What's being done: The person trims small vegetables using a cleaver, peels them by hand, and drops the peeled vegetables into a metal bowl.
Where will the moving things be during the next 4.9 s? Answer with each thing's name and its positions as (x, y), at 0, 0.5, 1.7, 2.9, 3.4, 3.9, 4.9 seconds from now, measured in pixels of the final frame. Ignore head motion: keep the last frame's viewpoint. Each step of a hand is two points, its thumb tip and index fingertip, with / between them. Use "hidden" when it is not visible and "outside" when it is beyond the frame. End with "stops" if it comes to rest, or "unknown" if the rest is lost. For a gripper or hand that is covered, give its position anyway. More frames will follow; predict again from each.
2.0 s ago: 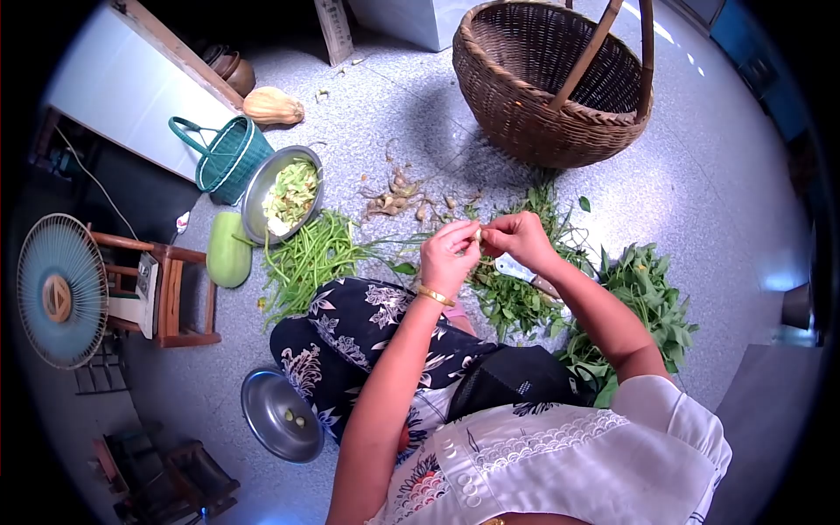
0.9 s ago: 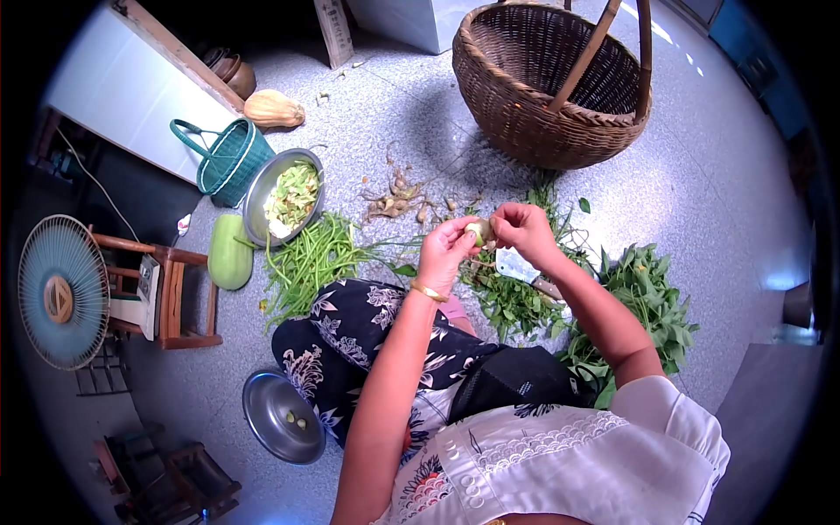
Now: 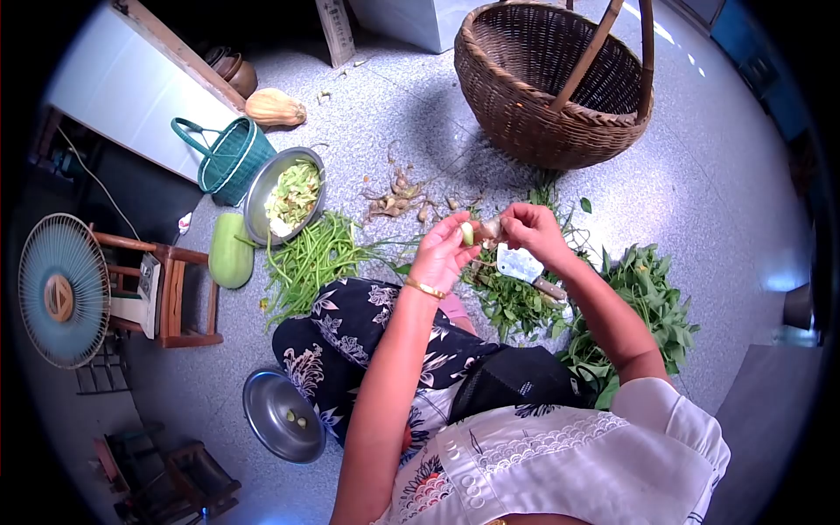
small pale green shallot: (467, 234) (464, 231) hidden (288, 402) stops
small brown-skinned shallot: (453, 203) (453, 203) (447, 206) (492, 239) (455, 230) (445, 221) hidden
steel cleaver: (526, 269) (526, 269) (526, 269) (526, 269) (522, 264) (534, 270) (463, 250)
left hand: (463, 229)/(468, 216) (459, 228)/(459, 217) (275, 406)/(267, 405) (497, 247)/(491, 238) (459, 226)/(465, 230) (451, 221)/(453, 223) (466, 231)/(467, 227)
right hand: (505, 221)/(504, 232) (501, 227)/(495, 225) (451, 216)/(448, 209) (510, 234)/(507, 248) (545, 288)/(545, 280) (540, 278)/(551, 263) (500, 251)/(495, 235)

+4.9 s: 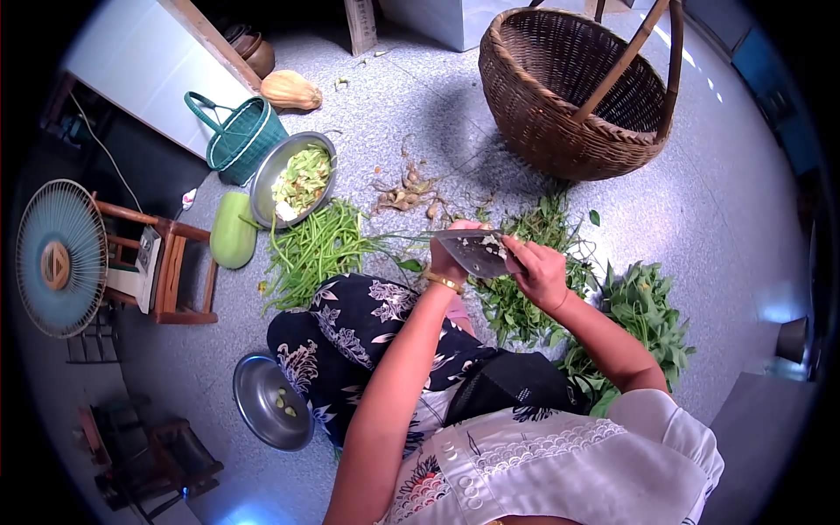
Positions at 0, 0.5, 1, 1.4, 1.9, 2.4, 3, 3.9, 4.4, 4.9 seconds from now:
small brown-skinned shallot: hidden hidden (499, 238) (476, 218) hidden hidden (483, 227) stops
steel cleaver: (478, 252) (482, 257) (522, 245) (527, 252) (485, 251) (476, 241) (518, 249) (510, 269) stops
left hand: (478, 233)/(479, 228) (479, 234)/(477, 236) (502, 248)/(499, 236) (481, 229)/(476, 213) (450, 223)/(448, 219) (473, 231)/(469, 229) (477, 227)/(481, 221) (475, 224)/(481, 221) (477, 225)/(480, 219) (469, 223)/(471, 214)
right hand: (512, 256)/(509, 240) (514, 262)/(508, 239) (527, 255)/(529, 247) (531, 266)/(535, 265) (505, 261)/(502, 240) (503, 263)/(498, 239) (534, 272)/(538, 256) (490, 221)/(485, 220) (490, 226)/(493, 222) (495, 226)/(497, 223)

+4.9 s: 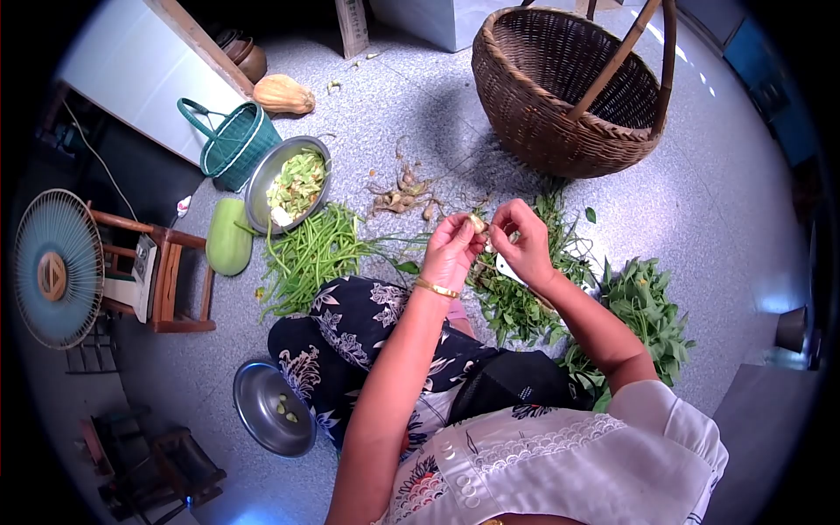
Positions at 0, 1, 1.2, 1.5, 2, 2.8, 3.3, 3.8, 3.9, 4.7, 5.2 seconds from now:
left hand: (467, 224)/(469, 215) (480, 230)/(478, 224) (475, 227)/(477, 222) (477, 226)/(477, 218) (467, 223)/(478, 218) (479, 229)/(479, 224) (480, 229)/(480, 224) (480, 231)/(486, 226) (481, 229)/(486, 224) (480, 235)/(486, 222) (476, 231)/(479, 220)
right hand: (493, 226)/(495, 223) (492, 228)/(497, 233) (493, 224)/(498, 230) (489, 227)/(497, 230) (491, 225)/(493, 229) (488, 238)/(491, 238) (489, 238)/(493, 239) (500, 237)/(500, 241) (499, 237)/(501, 240) (503, 230)/(503, 232) (503, 231)/(499, 233)

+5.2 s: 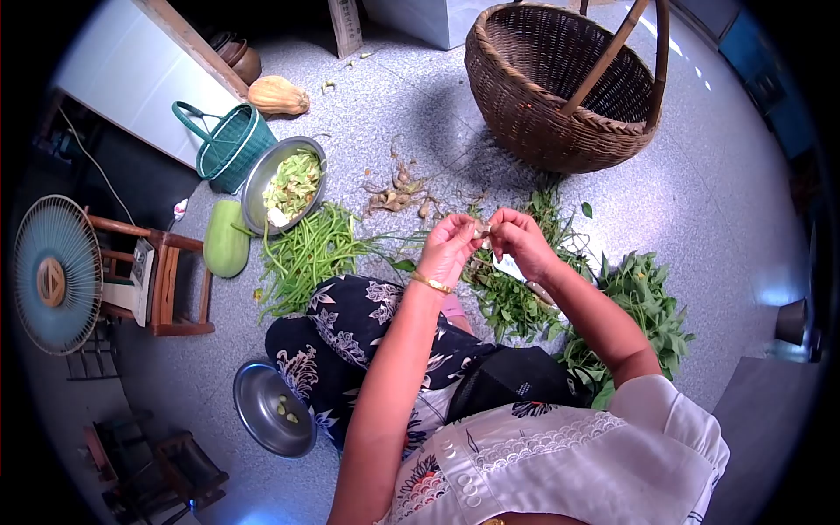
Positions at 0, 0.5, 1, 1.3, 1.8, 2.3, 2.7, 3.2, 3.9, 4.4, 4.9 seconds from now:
small brown-skinned shallot: (480, 231) (484, 229) (480, 229) (466, 224) (473, 233) (482, 234) (459, 238) hidden hidden hidden hidden
shallot with long dry stem: (423, 210) (423, 210) (423, 210) (423, 210) (423, 210) (423, 210) (423, 210) (423, 210) (411, 206) (438, 212) (488, 219)
left hand: (471, 227)/(473, 216) (478, 231)/(476, 207) (476, 230)/(474, 204) (461, 222)/(458, 206) (469, 226)/(466, 224) (478, 233)/(476, 214) (453, 231)/(447, 210) (237, 351)/(232, 349) (261, 401)/(255, 402) (254, 252)/(251, 241) (491, 234)/(484, 213)
right hand: (498, 227)/(493, 229) (500, 223)/(499, 222) (513, 213)/(512, 216) (496, 228)/(495, 221) (484, 237)/(483, 233) (495, 221)/(494, 225) (500, 213)/(496, 215) (476, 246)/(470, 235) (426, 223)/(422, 215) (450, 215)/(454, 217) (511, 208)/(496, 224)

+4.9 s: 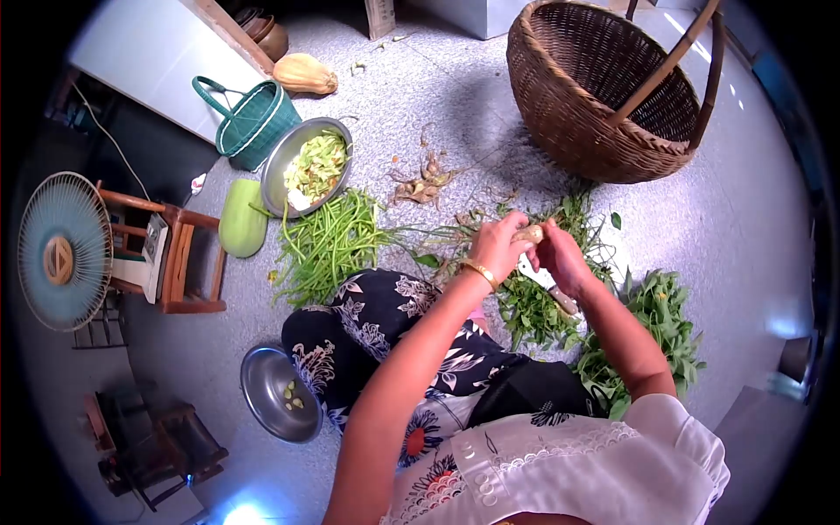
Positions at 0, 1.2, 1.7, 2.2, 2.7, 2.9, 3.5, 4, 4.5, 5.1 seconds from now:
shallot with long dry stem: (532, 235) (504, 225) (508, 236) hidden hidden hidden (549, 260) (491, 223) (484, 240) (517, 253)
steel cleaver: (539, 276) (541, 264) (549, 250) (514, 265) (514, 268) (521, 268) (552, 260) (542, 280) (540, 269) (538, 257)
left hand: (526, 243)/(521, 220) (499, 225)/(495, 215) (507, 237)/(498, 219) (513, 244)/(510, 226) (514, 250)/(513, 233) (517, 253)/(520, 241) (533, 259)/(529, 234) (484, 223)/(485, 202) (486, 232)/(476, 223) (517, 246)/(509, 235)
right hand: (549, 219)/(532, 234) (551, 295)/(566, 282) (554, 271)/(553, 253) (536, 271)/(535, 247) (539, 270)/(537, 246) (542, 274)/(542, 248) (556, 266)/(559, 265) (562, 287)/(565, 285) (543, 279)/(541, 261) (542, 276)/(540, 251)

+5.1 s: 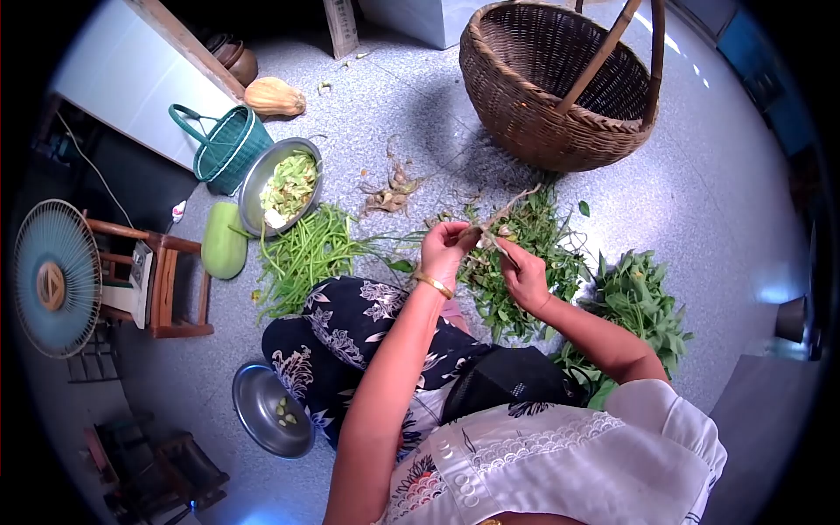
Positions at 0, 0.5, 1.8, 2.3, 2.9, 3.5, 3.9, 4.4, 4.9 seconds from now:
shallot with long dry stem: (467, 238) (470, 230) (463, 223) (465, 223) (464, 221) (448, 223) (458, 223) stops
steel cleaver: (496, 244) (508, 266) (494, 278) stops
left hand: (476, 237)/(468, 228) (460, 225)/(471, 222) (469, 235)/(454, 222) (468, 235)/(457, 221) (461, 227)/(463, 214) (434, 220)/(438, 217) (448, 222)/(451, 215) (465, 229)/(461, 210) (466, 235)/(458, 218)
right hand: (505, 263)/(500, 240) (526, 281)/(530, 265) (475, 224)/(473, 218) (479, 226)/(479, 220) (482, 219)/(488, 225) (489, 236)/(488, 235) (469, 232)/(471, 227) (477, 222)/(480, 217) (475, 225)/(483, 222)

